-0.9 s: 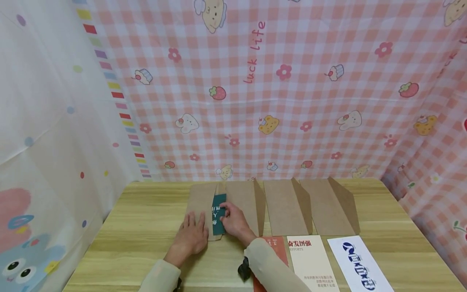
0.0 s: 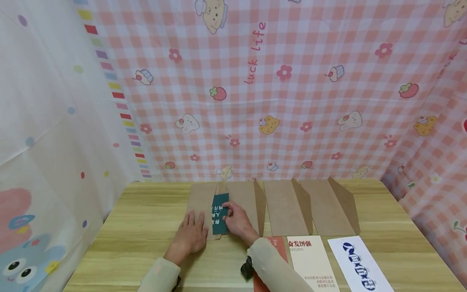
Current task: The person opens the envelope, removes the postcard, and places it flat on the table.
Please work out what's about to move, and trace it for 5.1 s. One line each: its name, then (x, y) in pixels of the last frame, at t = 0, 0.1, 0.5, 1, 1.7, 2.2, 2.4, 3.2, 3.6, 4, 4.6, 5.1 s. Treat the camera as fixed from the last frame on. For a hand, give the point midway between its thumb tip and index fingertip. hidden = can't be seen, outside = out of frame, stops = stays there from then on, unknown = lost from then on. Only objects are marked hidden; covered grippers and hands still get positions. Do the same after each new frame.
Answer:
dark green postcard with white characters: (218, 214) (219, 214) (219, 214) (220, 215) (221, 215) (223, 215) (223, 215) (226, 214) (227, 214) stops
right hand: (222, 208) (223, 208) (224, 208) (224, 209) (226, 209) (228, 209) (228, 210) (231, 209) (233, 208) stops

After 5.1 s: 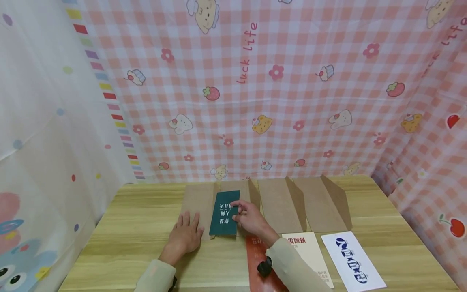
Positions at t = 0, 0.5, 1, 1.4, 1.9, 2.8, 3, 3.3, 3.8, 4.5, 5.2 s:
dark green postcard with white characters: (225, 213) (227, 214) (228, 217) (227, 220) (227, 225) (224, 245) (225, 249) (225, 256) (223, 264) stops
right hand: (230, 208) (232, 209) (233, 211) (232, 214) (232, 219) (229, 236) (230, 240) (230, 247) (230, 256) stops

